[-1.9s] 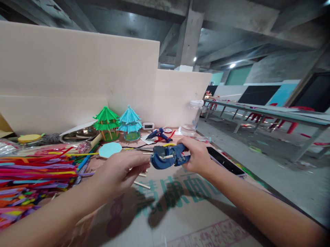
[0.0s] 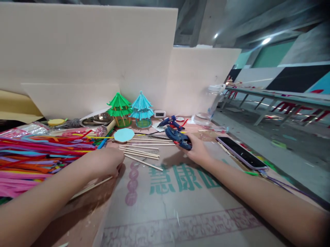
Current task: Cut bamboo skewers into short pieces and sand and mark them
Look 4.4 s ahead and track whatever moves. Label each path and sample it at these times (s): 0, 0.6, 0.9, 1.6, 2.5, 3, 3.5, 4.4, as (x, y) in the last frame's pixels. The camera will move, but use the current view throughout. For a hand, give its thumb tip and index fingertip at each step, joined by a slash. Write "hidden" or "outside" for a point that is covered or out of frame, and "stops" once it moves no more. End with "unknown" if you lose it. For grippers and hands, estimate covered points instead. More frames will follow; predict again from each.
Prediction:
bamboo skewer: hidden hidden hidden hidden (153, 123) (161, 128) (166, 139) (168, 140)
left hand: (113, 174)/(115, 177) (114, 173)/(115, 173) (133, 170)/(132, 174) (155, 148)/(155, 143) (151, 129)/(147, 139) (153, 136)/(156, 134) (153, 141)/(160, 146) (152, 142)/(159, 149)
right hand: (178, 145)/(178, 137) (178, 147)/(177, 137) (176, 144)/(178, 136) (177, 142)/(179, 134) (182, 142)/(182, 128) (185, 140)/(185, 123) (191, 141)/(187, 121) (193, 140)/(190, 124)

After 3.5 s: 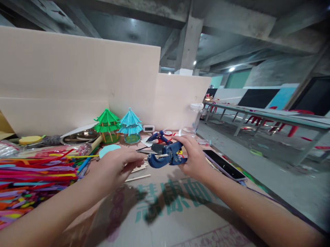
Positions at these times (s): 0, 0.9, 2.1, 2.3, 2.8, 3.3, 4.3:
blue ratchet cutter: (166, 155) (168, 156) (168, 155) (170, 155) (171, 155) (170, 155) (172, 147)
left hand: (139, 159)/(146, 164) (138, 161)/(145, 168) (136, 163)/(136, 172) (137, 165)/(139, 173) (140, 167)/(141, 176) (145, 167)/(148, 170) (162, 168)/(159, 169)
right hand: (176, 157)/(172, 138) (178, 156)/(174, 141) (178, 156)/(175, 145) (177, 155)/(176, 145) (179, 156)/(179, 151) (178, 155)/(182, 157) (166, 154)/(168, 151)

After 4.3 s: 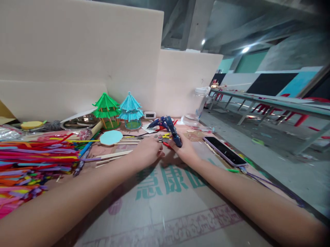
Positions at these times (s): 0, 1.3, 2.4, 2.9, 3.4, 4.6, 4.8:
blue ratchet cutter: (173, 132) (171, 133) (170, 134) (167, 139) (169, 141) (158, 148) (158, 147)
bamboo skewer: hidden (139, 129) (146, 130) (152, 139) (154, 142) (148, 150) (147, 149)
left hand: (162, 153)/(159, 154) (135, 133)/(139, 131) (137, 137)/(145, 138) (140, 144)/(148, 146) (140, 147)/(147, 151) (159, 160)/(159, 138) (157, 158)/(158, 138)
right hand: (167, 140)/(169, 137) (167, 141)/(169, 136) (173, 140)/(173, 124) (173, 143)/(173, 124) (175, 140)/(175, 128) (175, 143)/(170, 130) (174, 143)/(170, 130)

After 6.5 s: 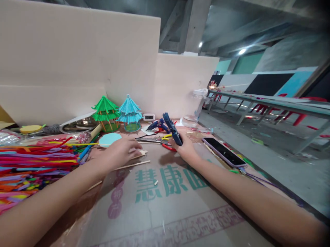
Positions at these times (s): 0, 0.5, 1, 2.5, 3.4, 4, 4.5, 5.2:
blue ratchet cutter: (173, 130) (169, 132) (167, 133) (160, 145) (164, 145) (166, 148) (174, 132) (168, 130)
bamboo skewer: hidden hidden hidden (146, 146) (149, 148) (147, 152) (143, 137) hidden
left hand: (144, 154)/(143, 151) (183, 202)/(191, 209) (134, 134)/(134, 130) (142, 148)/(147, 154) (140, 153)/(142, 161) (141, 155)/(145, 163) (135, 142)/(144, 139) (204, 230)/(209, 231)
right hand: (168, 139)/(171, 135) (167, 141)/(169, 137) (165, 143)/(168, 134) (171, 148)/(169, 134) (175, 146)/(170, 138) (178, 147)/(179, 148) (167, 141)/(170, 137) (165, 142)/(168, 138)

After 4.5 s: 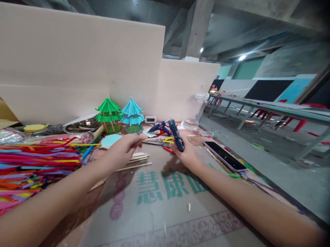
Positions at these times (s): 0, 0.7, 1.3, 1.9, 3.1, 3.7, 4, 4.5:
blue ratchet cutter: (176, 136) (170, 133) (171, 136) (164, 143) (165, 139) (165, 140) (162, 140) (168, 138)
small bunch of bamboo skewers: (137, 157) (137, 157) (137, 157) (137, 157) (132, 148) (129, 148) (129, 149) (125, 150)
left hand: (138, 144)/(147, 142) (206, 235)/(211, 237) (169, 186)/(172, 190) (122, 174)/(130, 155) (122, 156)/(118, 156) (121, 148)/(122, 149) (120, 151)/(119, 152) (126, 142)/(128, 144)
right hand: (169, 145)/(172, 140) (167, 145)/(170, 141) (166, 145)/(169, 141) (164, 151)/(165, 140) (165, 148)/(168, 139) (165, 150)/(169, 138) (165, 152)/(167, 140) (166, 147)/(170, 136)

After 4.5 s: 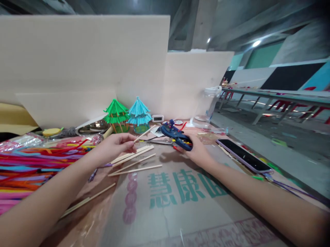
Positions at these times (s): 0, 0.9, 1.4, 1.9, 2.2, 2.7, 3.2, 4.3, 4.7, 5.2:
blue ratchet cutter: (177, 137) (178, 137) (177, 137) (176, 137) (176, 137) (176, 137) (175, 138) (180, 135) (181, 141) (174, 120)
small bunch of bamboo skewers: (134, 151) (131, 153) (133, 150) (134, 135) (129, 137) (135, 147) (134, 148) (136, 148) (141, 150) (159, 148)
left hand: (134, 142)/(136, 145) (125, 144)/(127, 146) (126, 153)/(124, 155) (133, 144)/(128, 152) (129, 143)/(126, 150) (129, 155)/(126, 156) (130, 158)/(126, 156) (136, 155)/(131, 155) (137, 159)/(134, 154) (157, 162)/(157, 163)
right hand: (176, 146)/(180, 135) (176, 146)/(180, 135) (176, 146)/(180, 135) (176, 147)/(181, 135) (177, 147)/(180, 136) (176, 147)/(179, 136) (176, 148)/(179, 136) (180, 144)/(181, 139) (188, 147)/(191, 140) (159, 121)/(157, 138)

